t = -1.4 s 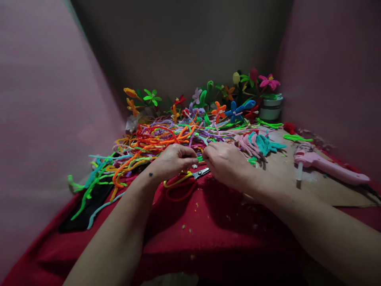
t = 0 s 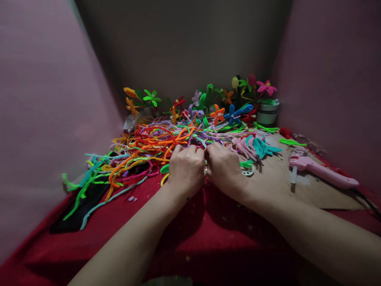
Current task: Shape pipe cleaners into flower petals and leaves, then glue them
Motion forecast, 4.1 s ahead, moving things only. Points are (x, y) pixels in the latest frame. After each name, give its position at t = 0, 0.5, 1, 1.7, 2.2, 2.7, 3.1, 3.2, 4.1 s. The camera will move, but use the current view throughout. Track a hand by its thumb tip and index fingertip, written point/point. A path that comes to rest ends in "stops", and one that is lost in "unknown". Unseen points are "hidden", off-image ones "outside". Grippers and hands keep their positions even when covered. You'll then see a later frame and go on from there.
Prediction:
green pipe cleaner leaf: (168, 168) (206, 164) (205, 151) (209, 148) (207, 164) (198, 150) (190, 139) (191, 141) (195, 145)
left hand: (201, 158)/(200, 161) (202, 162)/(202, 168) (199, 154)/(200, 159) (198, 155)/(199, 160) (196, 158)/(197, 165) (191, 145)/(192, 136) (197, 145)/(195, 154) (199, 147)/(196, 155) (199, 148)/(197, 151)

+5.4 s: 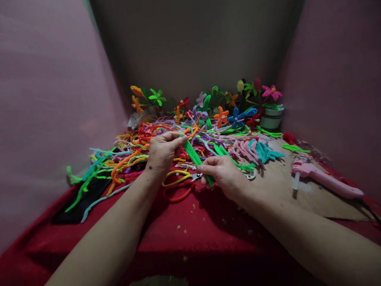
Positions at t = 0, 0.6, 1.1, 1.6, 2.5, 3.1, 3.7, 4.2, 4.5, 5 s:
green pipe cleaner leaf: (194, 156) (199, 151) (202, 151) (198, 148) (202, 135) (210, 139) (202, 154) (205, 143) (205, 137) (198, 141)
left hand: (189, 137)/(187, 139) (204, 154)/(198, 163) (207, 158)/(204, 162) (207, 157)/(203, 160) (189, 138)/(190, 144) (194, 135)/(197, 139) (205, 161)/(204, 163) (208, 157)/(207, 163) (210, 148)/(208, 154) (204, 152)/(200, 160)
right hand: (196, 168)/(203, 176) (200, 164)/(203, 170) (200, 165)/(198, 167) (199, 170)/(195, 172) (206, 155)/(206, 160) (205, 157)/(210, 169) (202, 167)/(204, 178) (201, 163)/(205, 175) (208, 155)/(207, 169) (202, 158)/(198, 166)

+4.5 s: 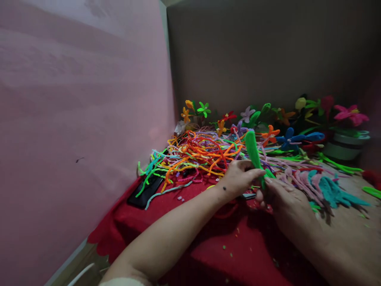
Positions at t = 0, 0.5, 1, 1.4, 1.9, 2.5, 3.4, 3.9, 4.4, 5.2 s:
green pipe cleaner leaf: (255, 157) (249, 159) (243, 158) (251, 158) (290, 161) (276, 178) stops
left hand: (266, 173)/(261, 178) (259, 177)/(252, 183) (259, 172)/(250, 178) (261, 175)/(255, 179) (258, 177)/(254, 182) (242, 175)/(242, 176) (229, 166)/(231, 168) (221, 160)/(227, 164) (217, 165)/(221, 170) (214, 165)/(218, 169)
right hand: (263, 181)/(260, 194) (258, 183)/(251, 190) (257, 182)/(249, 188) (260, 183)/(255, 187) (304, 182)/(308, 201) (253, 213)/(257, 221) (232, 231)/(230, 230) (231, 229)/(231, 230) stops

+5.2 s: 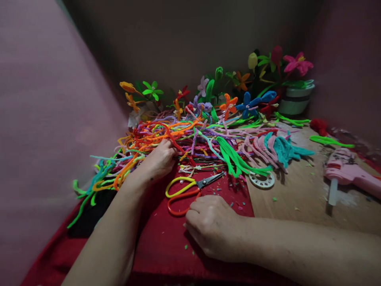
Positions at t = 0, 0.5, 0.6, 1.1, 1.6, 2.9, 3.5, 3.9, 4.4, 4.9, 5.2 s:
red and yellow handled scissors: (191, 191) (191, 191) (191, 191) (191, 191) (189, 206) (193, 209) stops
thin flower stem with red wrap: hidden hidden hidden hidden hidden hidden hidden (180, 158) (191, 128) (207, 140) (212, 142)
left hand: (173, 158)/(179, 161) (176, 159)/(177, 164) (176, 163)/(177, 166) (180, 167)/(180, 172) (179, 183)/(176, 190) (167, 164)/(169, 166) (178, 173)/(181, 163) (171, 177)/(182, 159) (172, 159)/(176, 159) (201, 162)/(201, 168) (205, 160)/(205, 167)
right hand: (190, 228)/(193, 228) (190, 228)/(193, 229) (190, 228)/(193, 228) (190, 217)/(193, 219) (200, 193)/(197, 193) (214, 170)/(212, 172) (198, 170)/(193, 167) (182, 163)/(182, 163) (187, 130)/(192, 131) (200, 146)/(204, 147) (207, 141)/(204, 145)

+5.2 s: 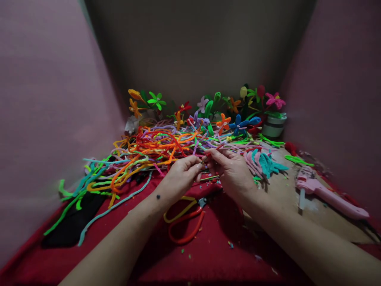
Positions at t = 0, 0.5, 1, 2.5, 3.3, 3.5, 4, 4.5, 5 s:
red and yellow handled scissors: (192, 212) (192, 212) (192, 212) (192, 212) (192, 212) (192, 212) (192, 212) (196, 210) (180, 197)
thin flower stem with red wrap: (214, 151) (219, 153) (219, 151) (219, 151) (199, 181) (198, 185) (199, 185) (222, 182) (234, 178)
left hand: (207, 166)/(206, 172) (210, 171)/(213, 176) (211, 166)/(212, 173) (211, 167)/(211, 168) (202, 160)/(203, 166) (200, 160)/(202, 166) (200, 159)/(201, 164) (189, 212)/(192, 216) (175, 208)/(182, 195)
right hand: (211, 150)/(207, 154) (215, 151)/(214, 156) (214, 150)/(211, 153) (213, 154)/(212, 158) (198, 178)/(204, 188) (201, 171)/(203, 180) (203, 170)/(200, 175) (229, 158)/(227, 162) (236, 160)/(230, 163)

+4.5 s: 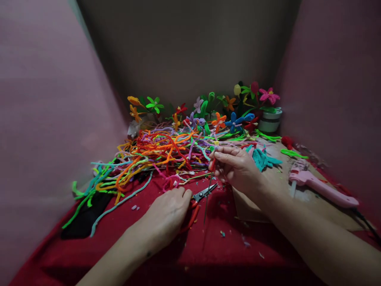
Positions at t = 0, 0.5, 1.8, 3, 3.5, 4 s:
red and yellow handled scissors: (192, 204) (177, 192) (180, 178) (182, 174) (187, 179) hidden
thin flower stem with red wrap: (211, 176) (220, 172) (231, 181) (230, 179) (225, 178) (228, 173)
left hand: (185, 205)/(188, 209) (172, 202)/(179, 190) (167, 186)/(180, 168) (170, 180)/(180, 170) (188, 182)/(192, 178) unknown
right hand: (216, 155)/(215, 158) (222, 156)/(217, 159) (218, 167)/(215, 167) (214, 163)/(212, 166) (213, 159)/(217, 164) (218, 151)/(220, 157)

